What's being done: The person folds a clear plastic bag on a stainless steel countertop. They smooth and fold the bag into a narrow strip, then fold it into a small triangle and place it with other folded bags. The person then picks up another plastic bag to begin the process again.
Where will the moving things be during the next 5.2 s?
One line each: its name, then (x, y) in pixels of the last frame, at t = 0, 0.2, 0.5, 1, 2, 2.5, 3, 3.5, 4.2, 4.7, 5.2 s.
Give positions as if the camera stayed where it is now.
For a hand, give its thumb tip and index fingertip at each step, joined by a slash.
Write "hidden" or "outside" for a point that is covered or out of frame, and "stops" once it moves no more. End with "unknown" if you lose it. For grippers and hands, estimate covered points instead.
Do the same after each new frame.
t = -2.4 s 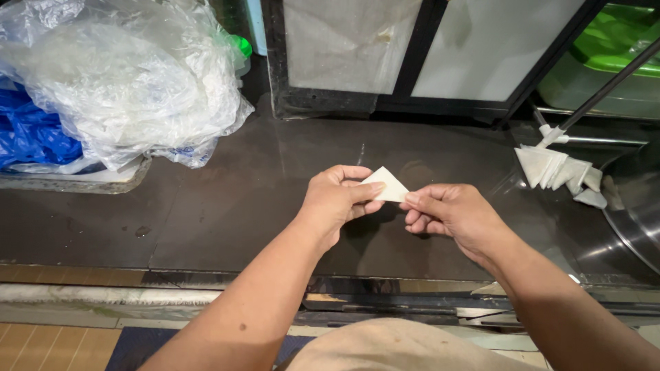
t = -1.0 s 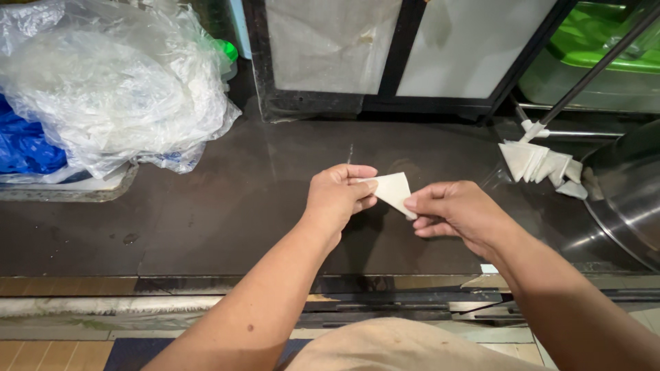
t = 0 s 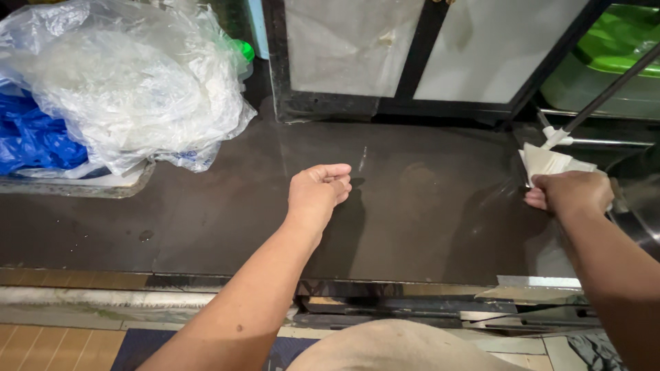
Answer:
white folded plastic triangle: (536, 162) (530, 163) (506, 163) stops
small clear plastic bag: hidden hidden hidden hidden hidden (301, 187) (404, 174) (399, 195) (386, 197) (409, 172) (400, 175)
large crumpled bundle of clear plastic bags: (146, 91) (146, 91) (146, 91) (148, 92) (197, 157) (230, 193) (187, 162) (168, 133) (175, 135) stops
left hand: (343, 182)/(348, 168) (338, 182)/(342, 168) (282, 174)/(280, 165) (224, 140)/(187, 120) (277, 178)/(296, 166) (358, 235)/(376, 224) (269, 186)/(283, 168) (269, 154)/(270, 144) (359, 188)/(360, 173) (385, 175)/(386, 187) (406, 205)/(373, 161)
right hand: (537, 174)/(543, 186) (539, 177)/(546, 189) (522, 176)/(526, 187) (449, 193)/(455, 203) (402, 205)/(403, 210) (368, 187)/(367, 174) (466, 186)/(467, 183) (459, 188)/(457, 189) (465, 174)/(466, 158) (410, 167)/(384, 166) (408, 166)/(386, 164)

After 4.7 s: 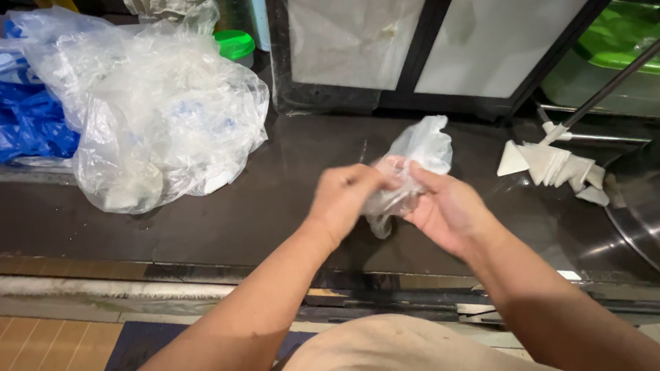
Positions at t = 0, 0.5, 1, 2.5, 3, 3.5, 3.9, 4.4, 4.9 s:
small clear plastic bag: (412, 168) (403, 172) (393, 171) (378, 171) (387, 197) (388, 203) (391, 202) (392, 202) (381, 195)
left hand: (388, 171)/(389, 183) (409, 202)/(375, 157) (360, 153)/(367, 162) (313, 163)/(330, 161) (369, 170)/(371, 121) (357, 145)/(344, 157) (342, 145)/(343, 155) (337, 137)/(340, 149) (315, 140)/(322, 154)
right hand: (413, 163)/(386, 162) (411, 162)/(389, 160) (422, 152)/(419, 168) (439, 140)/(433, 150) (419, 158)/(424, 159) (418, 163)/(410, 166) (438, 147)/(427, 154) (442, 144)/(430, 151) (431, 145)/(421, 165)

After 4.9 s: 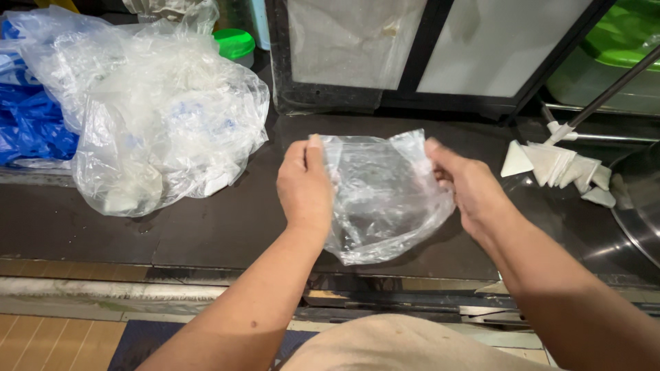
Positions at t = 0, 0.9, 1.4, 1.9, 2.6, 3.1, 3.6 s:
small clear plastic bag: (382, 196) (386, 180) (381, 168) (384, 196) (375, 199) (383, 215) (381, 214)
left hand: (316, 140)/(322, 154) (349, 178)/(346, 145) (345, 180)/(348, 156) (357, 179)/(350, 159) (353, 185)/(336, 157) (344, 185)/(351, 159) (330, 177)/(334, 164)
right hand: (432, 145)/(423, 166) (430, 169)/(430, 160) (426, 176)/(412, 154) (423, 189)/(408, 166) (445, 176)/(442, 166) (464, 173)/(457, 164) (481, 159)/(475, 157)

